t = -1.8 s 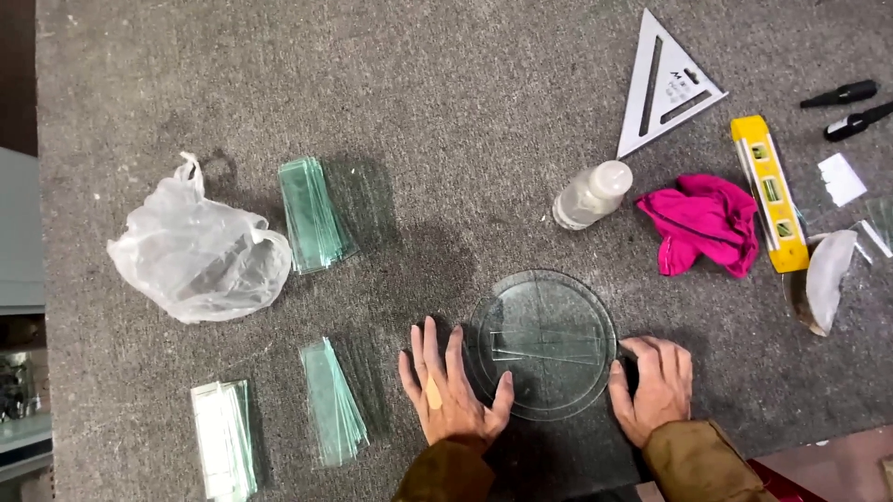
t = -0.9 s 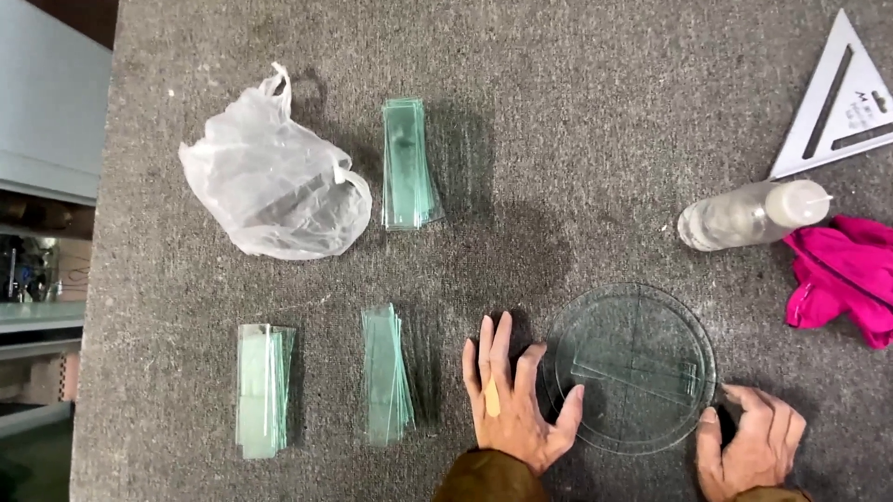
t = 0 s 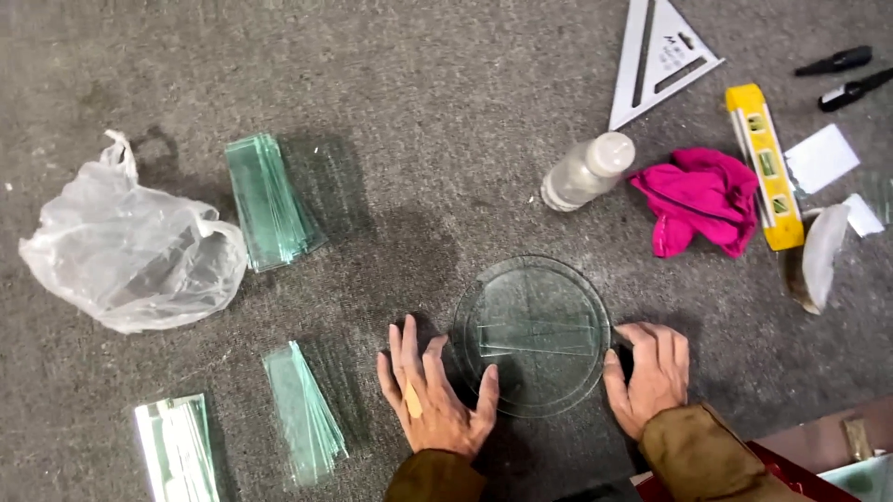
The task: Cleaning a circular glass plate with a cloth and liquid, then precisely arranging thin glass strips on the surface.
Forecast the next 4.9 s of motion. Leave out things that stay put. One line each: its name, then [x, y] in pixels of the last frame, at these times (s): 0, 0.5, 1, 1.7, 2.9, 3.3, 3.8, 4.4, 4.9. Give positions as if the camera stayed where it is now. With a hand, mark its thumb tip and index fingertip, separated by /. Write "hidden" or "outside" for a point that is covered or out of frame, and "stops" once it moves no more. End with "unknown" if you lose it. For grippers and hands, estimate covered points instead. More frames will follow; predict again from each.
left hand: [492, 368]/[448, 340] [486, 365]/[445, 340] [464, 343]/[469, 348] [467, 339]/[468, 336] [481, 339]/[478, 344] [479, 340]/[475, 342] [481, 341]/[477, 343] [471, 345]/[479, 345] [474, 344]/[479, 346]
right hand: [612, 356]/[622, 326] [612, 356]/[622, 326] [615, 358]/[624, 340] [621, 347]/[618, 341] [600, 345]/[598, 340] [599, 350]/[596, 341] [600, 347]/[597, 341] [605, 340]/[605, 335] [604, 340]/[604, 334]

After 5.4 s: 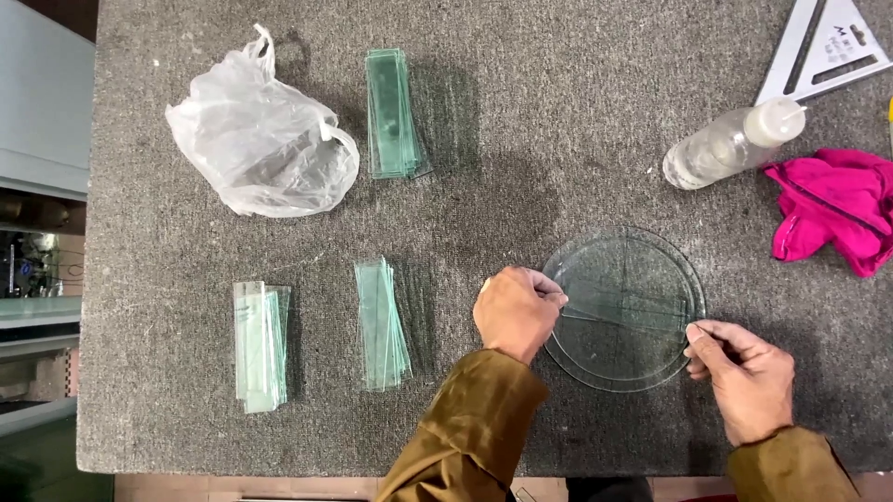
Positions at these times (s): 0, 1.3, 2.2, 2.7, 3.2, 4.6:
thin clear glass strip: [625, 310] [627, 306] [629, 304] [629, 306] [632, 307] [660, 308]
left hand: [563, 298]/[566, 302] [546, 312]/[549, 283] [557, 320]/[569, 288] [562, 320]/[569, 285] [565, 320]/[570, 289] [595, 340]/[555, 257]
right hand: [691, 330]/[691, 326] [712, 349]/[717, 336] [701, 347]/[695, 333] [700, 346]/[701, 331] [700, 346]/[701, 329] [695, 354]/[705, 337]

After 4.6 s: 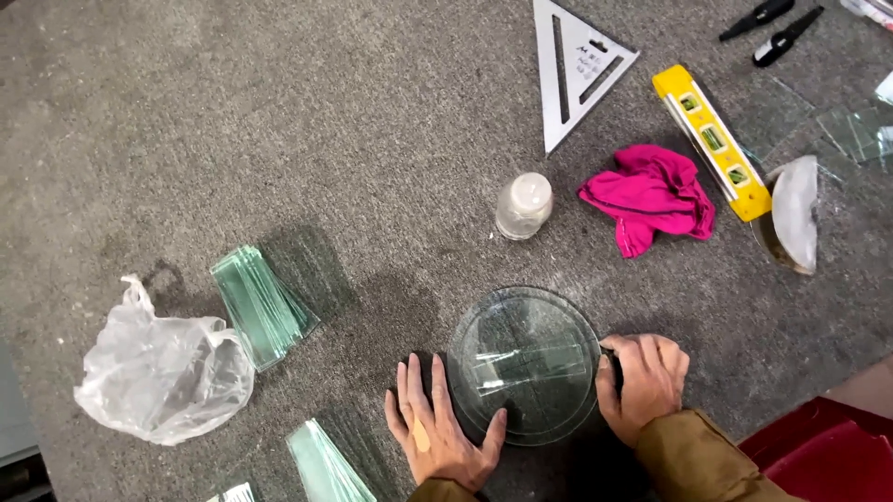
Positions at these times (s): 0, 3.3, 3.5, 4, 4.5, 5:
small black glue bottle with white label: [784, 39] hidden [761, 121] [713, 323] [698, 355] outside
left hand: [503, 407]/[434, 356] [562, 459]/outside [560, 456]/outside [564, 466]/outside [734, 438]/[667, 389] outside/[619, 498]

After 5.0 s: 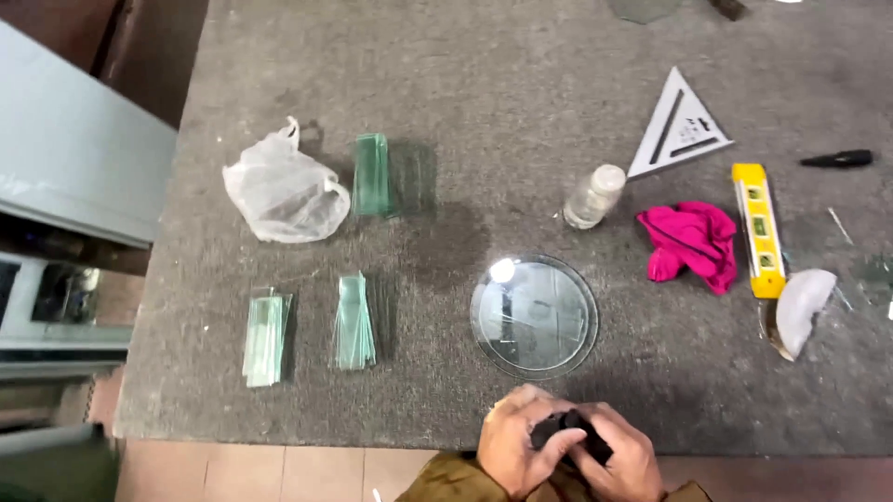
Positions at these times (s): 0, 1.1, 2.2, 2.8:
small black glue bottle with white label: [578, 431] [566, 429] [544, 411] [587, 394]
left hand: [583, 434]/[580, 412] [563, 396]/[561, 401] [524, 374]/[502, 394] [455, 350]/[437, 350]
right hand: [573, 436]/[572, 417] [549, 440]/[553, 412] [529, 421]/[541, 401] [573, 410]/[589, 383]

